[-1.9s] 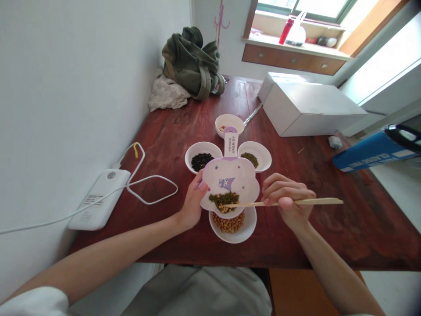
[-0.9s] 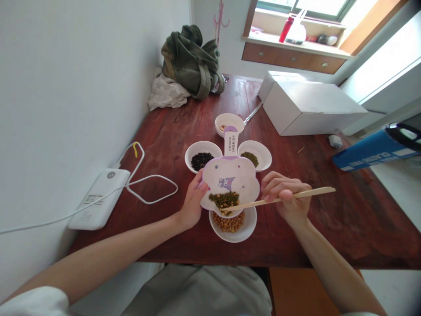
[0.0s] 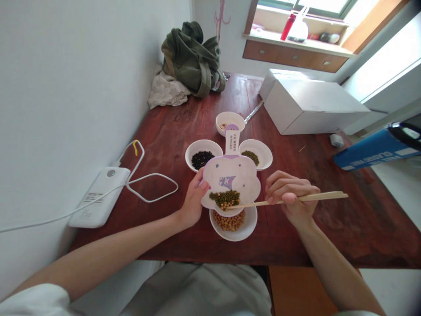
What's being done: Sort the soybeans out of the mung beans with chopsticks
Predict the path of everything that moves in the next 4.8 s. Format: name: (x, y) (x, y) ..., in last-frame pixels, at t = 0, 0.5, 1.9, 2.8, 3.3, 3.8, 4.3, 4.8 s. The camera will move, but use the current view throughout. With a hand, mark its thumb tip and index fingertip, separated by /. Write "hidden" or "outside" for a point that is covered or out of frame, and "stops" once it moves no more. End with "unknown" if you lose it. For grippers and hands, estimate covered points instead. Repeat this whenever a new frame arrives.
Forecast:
pair of wooden chopsticks: (286, 201) (287, 200) (284, 198) (283, 199) (284, 198) (286, 215) (301, 201) (295, 204)
right hand: (282, 200)/(268, 205) (290, 195)/(273, 205) (290, 189)/(272, 202) (284, 193)/(271, 203) (288, 191)/(272, 202) (278, 231)/(266, 228) (312, 203)/(282, 208) (287, 207)/(271, 208)

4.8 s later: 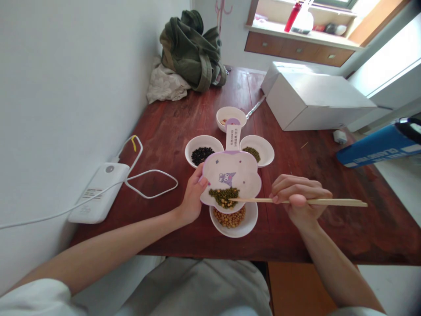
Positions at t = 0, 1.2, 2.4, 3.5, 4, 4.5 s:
pair of wooden chopsticks: (297, 201) (284, 197) (288, 198) (292, 198) (292, 198) (284, 195)
right hand: (289, 204)/(272, 205) (288, 194)/(269, 203) (292, 193)/(273, 203) (286, 195)/(272, 203) (285, 196)/(271, 202) (284, 190)/(268, 198)

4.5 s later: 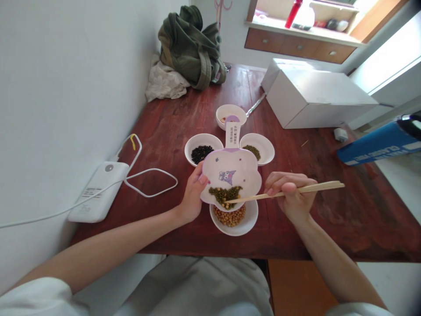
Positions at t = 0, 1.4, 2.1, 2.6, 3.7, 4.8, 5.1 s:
right hand: (285, 188)/(269, 197) (286, 184)/(270, 197) (278, 181)/(267, 194) (284, 181)/(270, 195) (282, 185)/(269, 196) (296, 188)/(276, 200) (294, 187)/(277, 198)

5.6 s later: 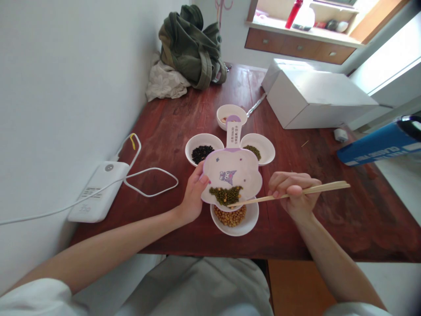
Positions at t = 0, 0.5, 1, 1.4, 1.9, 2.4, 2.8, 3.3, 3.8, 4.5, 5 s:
right hand: (292, 192)/(274, 201) (295, 191)/(276, 200) (293, 191)/(274, 200) (287, 192)/(270, 199) (287, 189)/(271, 199) (284, 186)/(270, 196) (289, 188)/(271, 198) (289, 188)/(272, 198) (286, 189)/(270, 199) (283, 188)/(269, 198) (284, 185)/(268, 198)

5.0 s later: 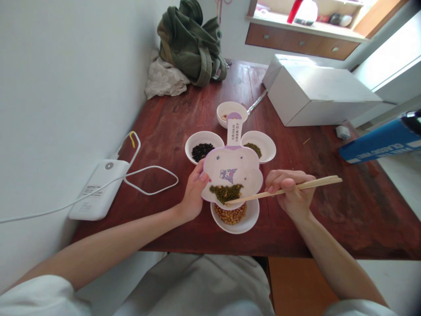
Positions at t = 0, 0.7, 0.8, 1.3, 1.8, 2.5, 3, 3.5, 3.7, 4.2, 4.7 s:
pair of wooden chopsticks: (284, 190) (307, 193) (304, 193) (300, 190) (284, 179) (282, 182) (278, 185) (278, 185) (280, 182) (279, 178) (306, 189)
right hand: (284, 183)/(269, 196) (299, 195)/(282, 201) (299, 192)/(282, 200) (293, 189)/(276, 198) (285, 166)/(272, 185) (288, 169)/(271, 184) (287, 171)/(269, 187) (285, 172)/(268, 187) (296, 163)/(275, 182) (299, 159)/(275, 178) (310, 181)/(284, 192)

